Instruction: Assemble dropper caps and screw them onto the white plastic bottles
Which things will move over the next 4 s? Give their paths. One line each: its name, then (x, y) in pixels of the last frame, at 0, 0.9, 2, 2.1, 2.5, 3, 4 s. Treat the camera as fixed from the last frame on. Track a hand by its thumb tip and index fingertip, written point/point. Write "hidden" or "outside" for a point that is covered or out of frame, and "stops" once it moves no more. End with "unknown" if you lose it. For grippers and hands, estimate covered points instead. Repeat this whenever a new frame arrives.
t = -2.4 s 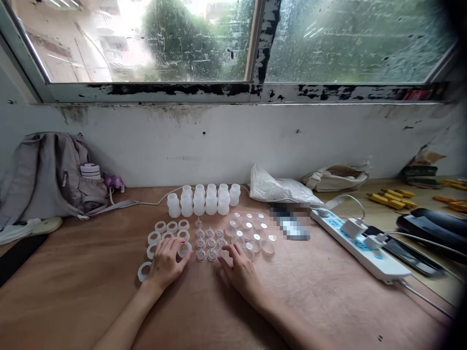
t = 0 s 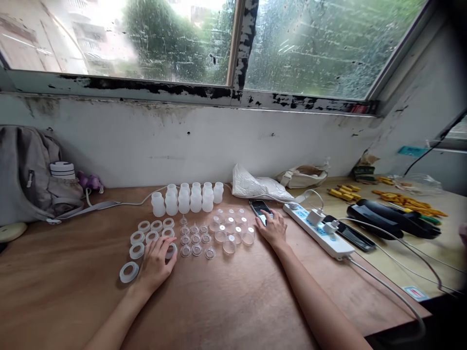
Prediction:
white plastic screw ring: (171, 251) (177, 253) (194, 262) (194, 262) (193, 259) (195, 259) (197, 259)
clear silicone dropper tip: (209, 253) (209, 252) (204, 259) (202, 260) (202, 256) (201, 262) (200, 263)
left hand: (173, 251)/(177, 240) (180, 257)/(185, 244) (194, 273)/(200, 256) (195, 275)/(201, 257) (193, 272)/(199, 255) (195, 274)/(196, 265) (195, 260)/(195, 255)
right hand: (259, 217)/(262, 211) (210, 257)/(206, 246) (205, 267)/(199, 257) (202, 268)/(199, 256) (204, 262)/(205, 251) (208, 264)/(203, 250) (202, 258)/(200, 255)

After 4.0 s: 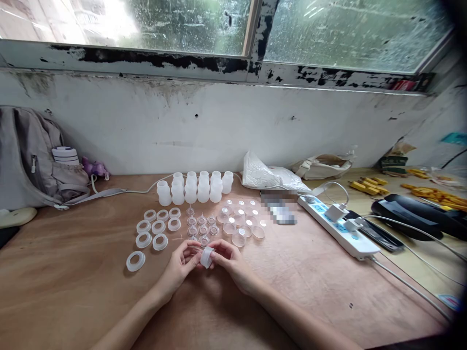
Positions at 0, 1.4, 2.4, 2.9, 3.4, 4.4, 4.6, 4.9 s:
clear silicone dropper tip: (208, 258) (204, 259) (204, 260) (204, 261) (204, 261) (205, 262) (205, 265) (205, 267)
left hand: (203, 255)/(202, 248) (205, 261)/(205, 254) (204, 262)/(205, 255) (204, 263)/(206, 257) (203, 260)/(204, 259) (203, 265)/(203, 260) stops
right hand: (211, 254)/(208, 250) (206, 260)/(205, 254) (209, 262)/(206, 256) (208, 263)/(207, 260) (209, 261)/(206, 261) (209, 265)/(206, 260) (208, 262)/(206, 264) (208, 263)/(210, 266)

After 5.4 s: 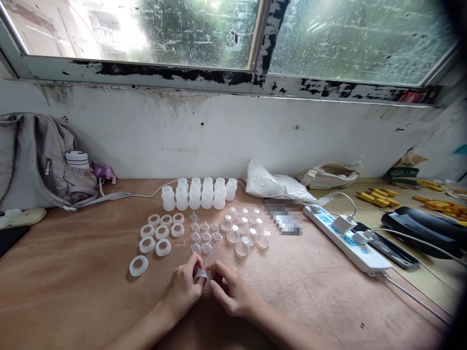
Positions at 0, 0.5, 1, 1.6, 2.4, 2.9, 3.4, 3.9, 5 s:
white plastic screw ring: (201, 277) (197, 273) (209, 265) (211, 257) (223, 244) (217, 252) (218, 256) (217, 260) (214, 261)
clear silicone dropper tip: (207, 279) (205, 269) (215, 261) (216, 256) (230, 243) (224, 250) (226, 253) (226, 257) (223, 259)
white plastic bottle: (169, 198) (169, 198) (169, 198) (169, 201) (200, 253) (195, 259) (195, 262) (198, 263) (195, 265)
left hand: (201, 278)/(202, 274) (206, 266)/(199, 265) (203, 263)/(203, 259) (175, 203)/(167, 195) (200, 261)/(197, 245) (198, 263)/(198, 250) (199, 266)/(200, 253) (201, 263)/(200, 258) (199, 269)/(198, 253)
right hand: (212, 287)/(209, 284) (210, 264)/(209, 265) (221, 254)/(222, 261) (223, 255)/(221, 258) (236, 245)/(234, 242) (231, 248)/(229, 246) (231, 248)/(233, 258) (222, 259)/(218, 248) (219, 260)/(216, 258)

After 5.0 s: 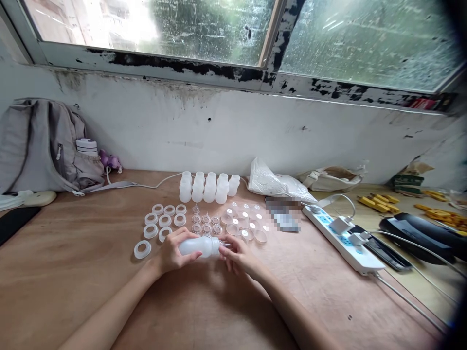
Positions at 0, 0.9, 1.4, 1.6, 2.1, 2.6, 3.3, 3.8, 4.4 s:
white plastic screw ring: (215, 247) (224, 241) (232, 252) (231, 253) (208, 226) (214, 228) (219, 237) (226, 256) (229, 261)
clear silicone dropper tip: (223, 246) (230, 237) (237, 248) (238, 250) (215, 223) (221, 226) (226, 236) (234, 257) (237, 262)
white plastic bottle: (196, 249) (209, 251) (219, 268) (217, 263) (194, 234) (197, 235) (200, 242) (205, 256) (210, 261)
clear plastic dome cap: (243, 238) (243, 238) (243, 238) (243, 238) (243, 238) (234, 227) (227, 237) (236, 258) (240, 263)
left hand: (200, 253)/(200, 239) (216, 270)/(213, 257) (221, 285)/(222, 271) (212, 272)/(215, 257) (198, 240)/(192, 224) (199, 242)/(198, 227) (200, 250)/(202, 233) (203, 266)/(210, 247) (206, 274)/(213, 252)
right hand: (219, 247)/(216, 245) (231, 239)/(226, 234) (225, 248)/(229, 252) (224, 250)/(228, 250) (247, 226)/(245, 227) (243, 226)/(242, 225) (234, 235)/(231, 234) (235, 230)/(225, 244) (232, 234)/(226, 251)

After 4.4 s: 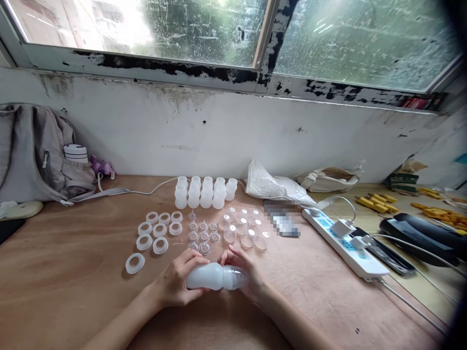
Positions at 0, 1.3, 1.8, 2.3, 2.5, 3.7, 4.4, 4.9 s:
white plastic screw ring: (228, 278) (233, 274) (157, 188) (164, 187) stops
clear silicone dropper tip: (236, 279) (243, 273) (154, 182) (163, 181) stops
white plastic bottle: (207, 277) (213, 274) (162, 197) (166, 197) stops
clear plastic dome cap: (239, 279) (245, 272) (154, 182) (163, 181) stops
white plastic screw ring: (134, 262) (134, 262) (134, 262) (134, 262) (134, 262) (209, 256) stops
clear silicone dropper tip: (204, 248) (204, 248) (204, 248) (204, 248) (204, 248) (214, 252) (211, 258) (211, 257)
left hand: (203, 290)/(211, 266) (214, 282)/(218, 262) (170, 201)/(163, 193) unknown
right hand: (231, 244)/(224, 264) (237, 238)/(229, 254) (232, 238)/(229, 247) (230, 242)/(228, 250) (228, 243)/(228, 252) (220, 255)/(216, 250) (213, 262)/(209, 248) (218, 254)/(215, 253)

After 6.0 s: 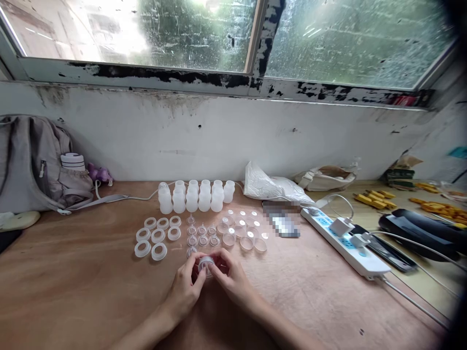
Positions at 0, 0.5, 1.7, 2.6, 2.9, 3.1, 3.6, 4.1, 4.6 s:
white plastic screw ring: (206, 262) (206, 263) (207, 272) (207, 276) (208, 275) (207, 275) (207, 265) stops
clear silicone dropper tip: (206, 265) (206, 265) (207, 274) (207, 278) (208, 277) (207, 277) (207, 268) stops
left hand: (208, 268)/(210, 258) (208, 268)/(208, 258) (207, 266)/(205, 271) (207, 268)/(205, 272) (207, 269)/(204, 272) (206, 269)/(204, 271) (206, 271)/(205, 263) stops
right hand: (210, 263)/(208, 260) (209, 266)/(208, 261) (207, 266)/(211, 272) (207, 268)/(211, 274) (209, 268)/(209, 273) (209, 269)/(209, 275) (210, 272)/(203, 265) (211, 270)/(202, 259) (212, 270)/(202, 261)

